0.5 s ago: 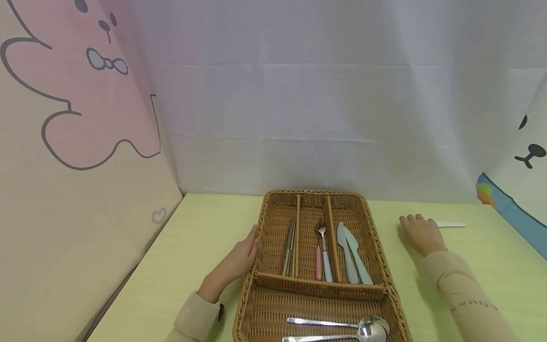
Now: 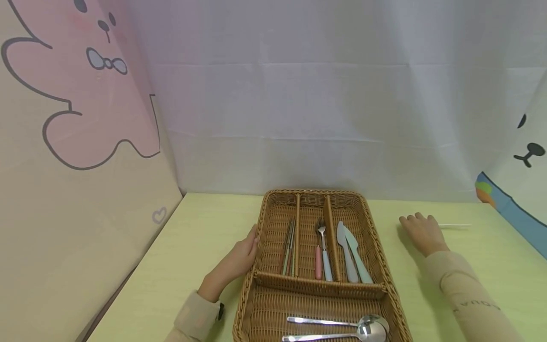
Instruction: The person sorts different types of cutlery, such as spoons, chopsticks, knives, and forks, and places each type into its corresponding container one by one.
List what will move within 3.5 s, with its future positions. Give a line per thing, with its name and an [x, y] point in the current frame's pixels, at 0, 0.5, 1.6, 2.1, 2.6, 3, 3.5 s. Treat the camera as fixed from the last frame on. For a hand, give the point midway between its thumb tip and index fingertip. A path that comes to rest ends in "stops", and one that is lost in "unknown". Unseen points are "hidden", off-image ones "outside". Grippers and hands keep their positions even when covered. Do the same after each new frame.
white plastic knife: [444, 225] [432, 214] [369, 209] [343, 224] [346, 231] [347, 236] [352, 238]
right hand: [407, 225] [399, 220] [357, 224] [345, 234] [345, 240] [344, 252] [345, 260]

